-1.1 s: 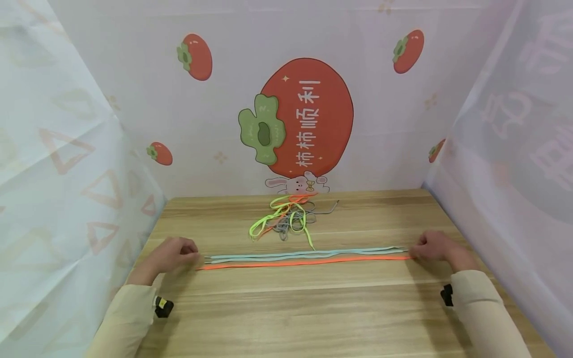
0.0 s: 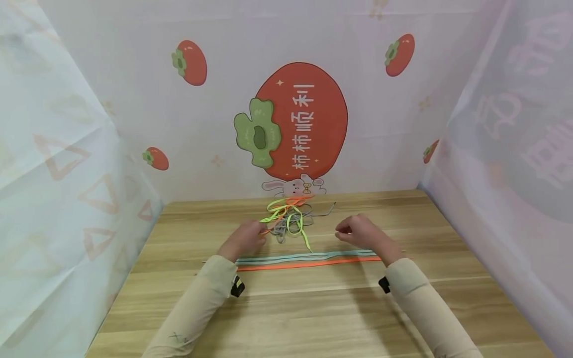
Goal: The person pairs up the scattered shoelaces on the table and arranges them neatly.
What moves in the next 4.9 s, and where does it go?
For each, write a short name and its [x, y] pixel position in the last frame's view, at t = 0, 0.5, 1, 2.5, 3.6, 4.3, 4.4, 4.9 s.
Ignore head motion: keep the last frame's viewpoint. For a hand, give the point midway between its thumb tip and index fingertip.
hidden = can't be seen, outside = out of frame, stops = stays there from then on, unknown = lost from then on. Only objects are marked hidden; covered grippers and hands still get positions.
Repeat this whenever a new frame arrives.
orange shoelace: [291, 204] [291, 204] [290, 204] [290, 213] [305, 215] [303, 212] [302, 213] [297, 219]
left hand: [260, 239] [258, 237] [262, 224] [262, 217] [226, 209] [202, 211] [200, 212] [189, 221]
right hand: [333, 236] [301, 239] [281, 226] [295, 228] [334, 222] [362, 218] [367, 218] [392, 221]

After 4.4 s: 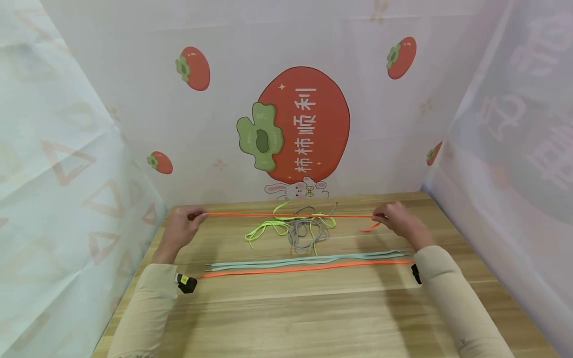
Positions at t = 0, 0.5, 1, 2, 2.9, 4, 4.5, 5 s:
orange shoelace: [304, 216] [300, 221] [304, 231] [304, 264] [304, 274] stops
left hand: [203, 214] [192, 224] [190, 238] [186, 275] [190, 286] [195, 283] [195, 283] [200, 269]
right hand: [370, 220] [395, 223] [409, 229] [418, 261] [412, 269] [415, 267] [415, 268] [407, 257]

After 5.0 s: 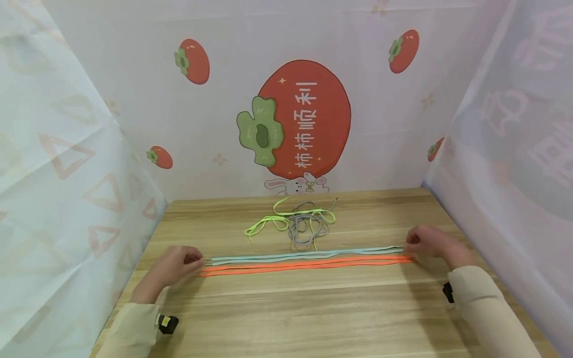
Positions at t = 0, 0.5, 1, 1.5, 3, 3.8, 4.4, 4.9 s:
gray shoelace: [304, 224] [304, 224] [304, 224] [302, 228] [303, 218] [303, 202] [300, 201] [302, 206]
left hand: [200, 264] [250, 239] [293, 238] [298, 236] [252, 212] [216, 207] [191, 208] [169, 214]
right hand: [406, 253] [355, 239] [308, 240] [299, 240] [338, 211] [373, 201] [402, 197] [432, 204]

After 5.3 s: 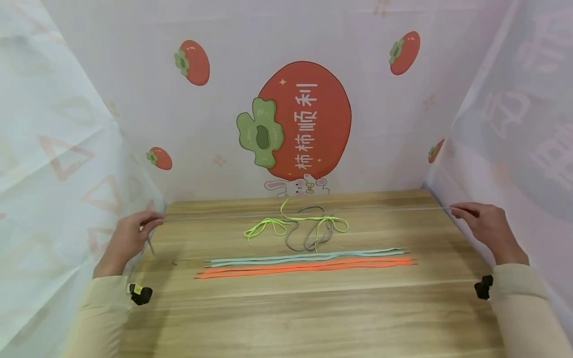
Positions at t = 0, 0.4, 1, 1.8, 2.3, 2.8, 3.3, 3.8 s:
gray shoelace: [303, 213] [304, 223] [305, 240] [307, 264] [307, 274] stops
left hand: [156, 221] [145, 235] [135, 255] [126, 282] [132, 289] [137, 289] [144, 290] [148, 288]
right hand: [450, 210] [458, 216] [466, 233] [475, 259] [472, 264] [465, 264] [466, 269] [465, 269]

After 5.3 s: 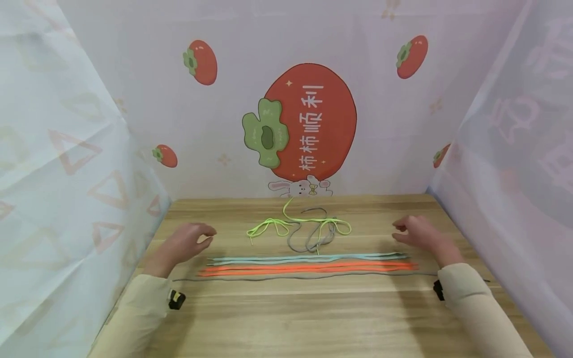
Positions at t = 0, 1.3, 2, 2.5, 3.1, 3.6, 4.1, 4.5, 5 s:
gray shoelace: [311, 233] [311, 233] [315, 235] [312, 228] [305, 214] [302, 202] stops
left hand: [208, 239] [299, 239] [311, 231] [301, 226] [280, 214] [255, 202] [239, 199] [227, 199] [204, 202]
right hand: [391, 233] [322, 240] [311, 231] [316, 226] [324, 219] [336, 210] [353, 207] [372, 206] [391, 207]

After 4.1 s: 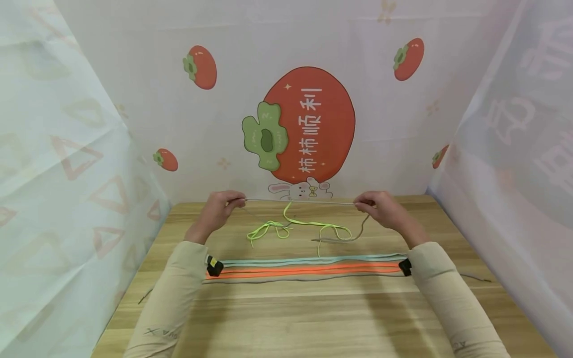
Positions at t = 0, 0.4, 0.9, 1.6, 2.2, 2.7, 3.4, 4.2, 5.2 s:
gray shoelace: [302, 202] [304, 201] [304, 204] [300, 211] [299, 226] [298, 243] [302, 257] [305, 274] [306, 282]
left hand: [239, 201] [228, 201] [205, 205] [166, 218] [133, 235] [122, 254] [120, 267] [119, 287] [125, 292]
right hand: [352, 208] [372, 207] [390, 208] [414, 213] [439, 223] [452, 238] [474, 253] [481, 267] [473, 272]

